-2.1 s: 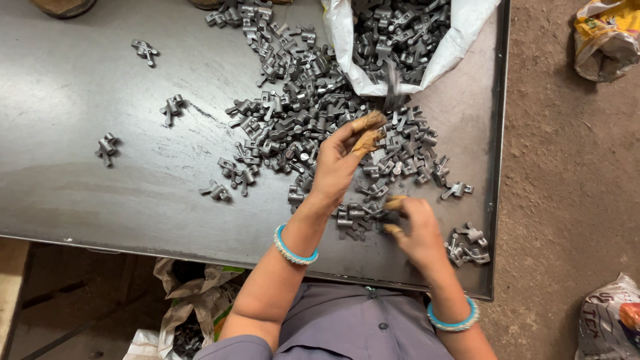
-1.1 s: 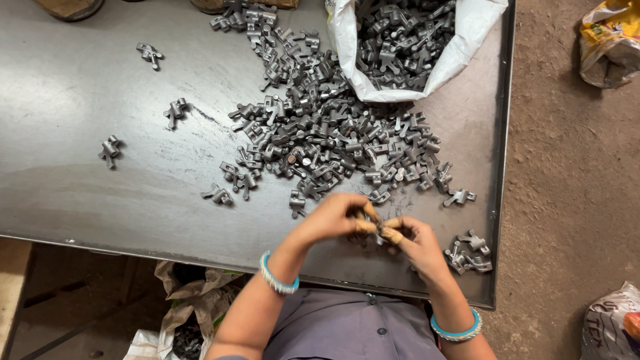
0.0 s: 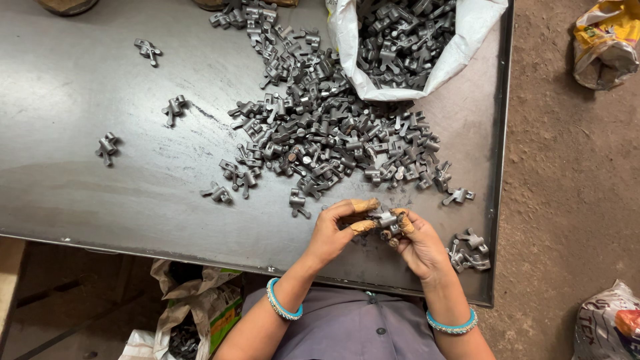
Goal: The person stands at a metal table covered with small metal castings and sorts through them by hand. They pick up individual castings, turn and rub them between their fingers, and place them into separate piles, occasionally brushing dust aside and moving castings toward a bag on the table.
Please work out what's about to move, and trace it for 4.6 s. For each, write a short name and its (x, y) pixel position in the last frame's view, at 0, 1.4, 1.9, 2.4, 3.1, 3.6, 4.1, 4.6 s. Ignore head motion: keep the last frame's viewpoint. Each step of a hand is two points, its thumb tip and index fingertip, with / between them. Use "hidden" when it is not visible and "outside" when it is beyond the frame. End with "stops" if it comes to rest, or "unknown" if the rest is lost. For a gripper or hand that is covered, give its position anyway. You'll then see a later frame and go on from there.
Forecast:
small grey metal casting: hidden hidden hidden (390, 209) (380, 218) (405, 120) hidden hidden
small grey metal casting: hidden hidden hidden hidden hidden hidden (389, 207) (393, 221)
left hand: (368, 225)/(371, 206) (370, 224)/(364, 193) (374, 195)/(367, 190) (361, 195)/(359, 176) (362, 224)/(361, 214) (354, 221)/(345, 198) (357, 230)/(344, 190) (359, 228)/(348, 190)
right hand: (402, 219)/(394, 213) (401, 217)/(400, 209) (387, 213)/(394, 203) (393, 218)/(391, 209) (396, 220)/(389, 211) (400, 182)/(411, 159) (388, 216)/(397, 195) (400, 217)/(394, 212)

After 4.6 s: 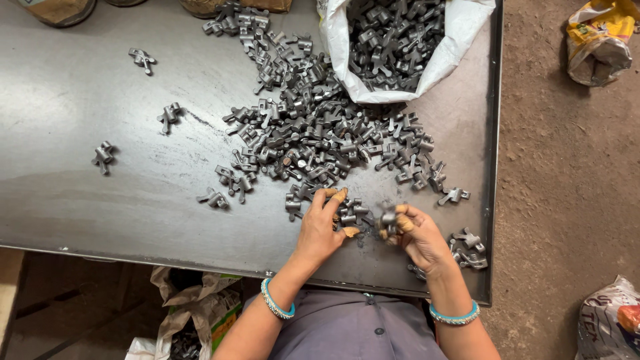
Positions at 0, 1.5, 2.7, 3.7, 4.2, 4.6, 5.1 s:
small grey metal casting: hidden hidden (352, 201) (351, 202) (371, 204) (361, 208) (359, 207)
left hand: (356, 230)/(344, 192) (371, 232)/(358, 197) (373, 231)/(368, 208) (328, 208)/(319, 189) (356, 212)/(356, 192) (349, 215)/(349, 201) (347, 217)/(345, 204)
right hand: (397, 218)/(391, 213) (410, 218)/(405, 211) (405, 220)/(404, 205) (354, 208)/(358, 188) (382, 211)/(380, 203) (387, 197)/(370, 203) (375, 208)/(367, 203)

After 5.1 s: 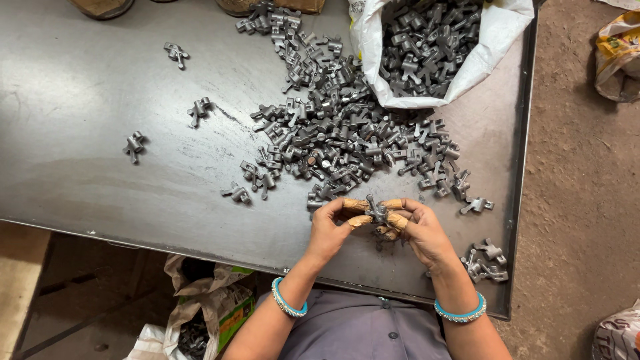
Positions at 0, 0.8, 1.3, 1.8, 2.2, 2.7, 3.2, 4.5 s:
small grey metal casting: hidden hidden (393, 200) (398, 200) (405, 215) (413, 231) (446, 106) hidden
small grey metal casting: hidden hidden hidden hidden (381, 224) (371, 229) (357, 221) (368, 234)
left hand: (365, 219)/(364, 207) (338, 220)/(324, 182) (367, 229)/(360, 191) (365, 223)/(355, 194) (380, 220)/(384, 211) (376, 218)/(379, 215) (363, 217)/(361, 209) (359, 235)/(355, 227)
right hand: (393, 213)/(385, 207) (349, 194)/(332, 172) (405, 212)/(405, 194) (403, 211)/(403, 190) (415, 223)/(415, 204) (414, 226)/(406, 232) (415, 183)/(417, 174) (379, 245)/(381, 227)

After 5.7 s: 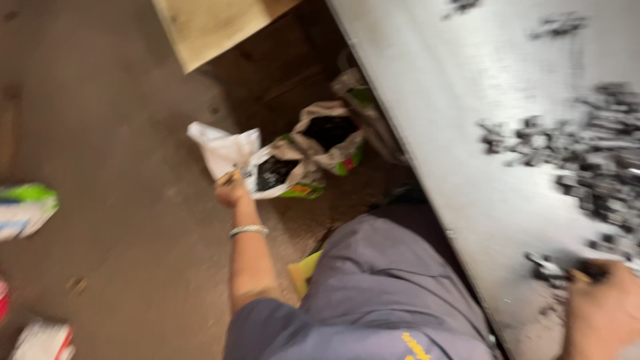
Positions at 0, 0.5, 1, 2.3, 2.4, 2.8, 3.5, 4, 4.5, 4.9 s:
small grey metal casting: (590, 270) (572, 306) (567, 306) hidden hidden hidden hidden hidden hidden hidden
small grey metal casting: hidden (511, 260) hidden (529, 280) (540, 289) (556, 293) (555, 305) (554, 306) hidden hidden
small grey metal casting: hidden hidden hidden (573, 232) (573, 232) (570, 226) (551, 249) (542, 267) (546, 265) (545, 284)
left hand: (237, 154)/(227, 161) (432, 138)/(427, 122) (551, 301)/(561, 288) (520, 290)/(548, 274) (528, 302)/(559, 284) (547, 243)/(594, 231) (519, 255)/(565, 251) (487, 197)/(529, 139) (454, 160)/(501, 115) (457, 193)/(501, 155)
right hand: (573, 270)/(586, 271) (591, 335)/(614, 337) (579, 332)/(585, 322) (590, 328)/(585, 315) (595, 331)/(584, 315) (595, 323)/(603, 311) (555, 316)/(563, 308) (559, 321)/(573, 303) (520, 256)/(570, 270) (551, 297)/(562, 290)

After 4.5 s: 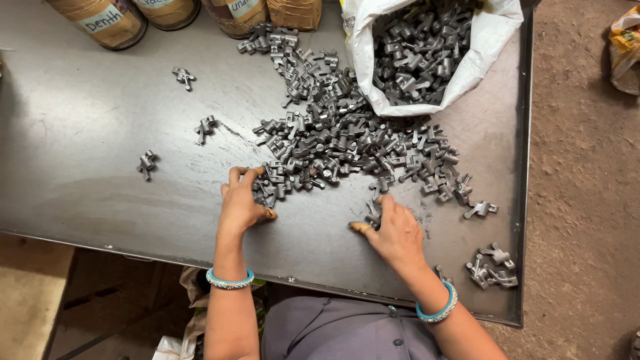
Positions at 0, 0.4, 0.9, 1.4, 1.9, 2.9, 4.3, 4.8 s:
small grey metal casting: (374, 213) (391, 220) (419, 221) (397, 247) (214, 265) hidden hidden hidden
small grey metal casting: hidden hidden hidden hidden (399, 227) (414, 227) (146, 339) hidden
left hand: (271, 217)/(261, 171) (293, 233)/(285, 190) (363, 240)/(354, 205) (384, 243)/(377, 222) (205, 259)/(201, 258) (107, 296)/(106, 302) (130, 328)/(127, 332) (132, 351)/(126, 358)
right hand: (358, 226)/(382, 204) (397, 226)/(399, 214) (431, 224)/(422, 214) (408, 243)/(400, 235) (399, 243)/(392, 221) (419, 234)/(422, 221) (428, 217)/(432, 203) (423, 216)/(431, 203)

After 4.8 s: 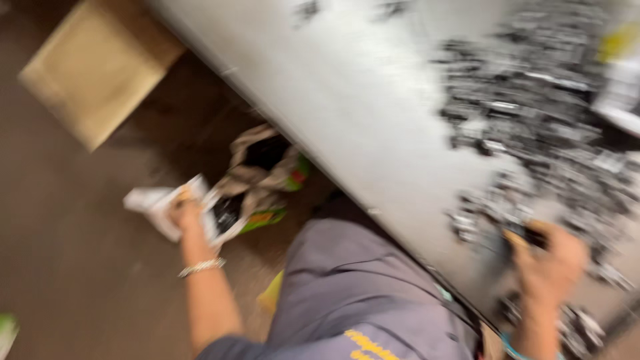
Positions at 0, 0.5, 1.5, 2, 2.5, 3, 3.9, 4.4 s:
small grey metal casting: (530, 236) (498, 240) hidden hidden hidden hidden hidden hidden
small grey metal casting: hidden (480, 207) (480, 207) (484, 231) (467, 239) (237, 167) hidden hidden
small grey metal casting: hidden hidden hidden hidden (476, 219) (507, 225) (497, 229) (488, 242)
left hand: (187, 173)/(179, 175) (393, 146)/(392, 128) (433, 240)/(456, 187) (450, 244)/(474, 200) (449, 235)/(455, 225) (234, 159)/(227, 159) (232, 111)/(224, 110) (472, 230)/(489, 206)
right hand: (510, 236)/(531, 232) (490, 249)/(519, 242) (479, 221)/(509, 202) (485, 247)/(505, 242) (473, 248)/(481, 239) (506, 226)/(507, 215) (491, 240)/(516, 234) (509, 247)/(496, 237)

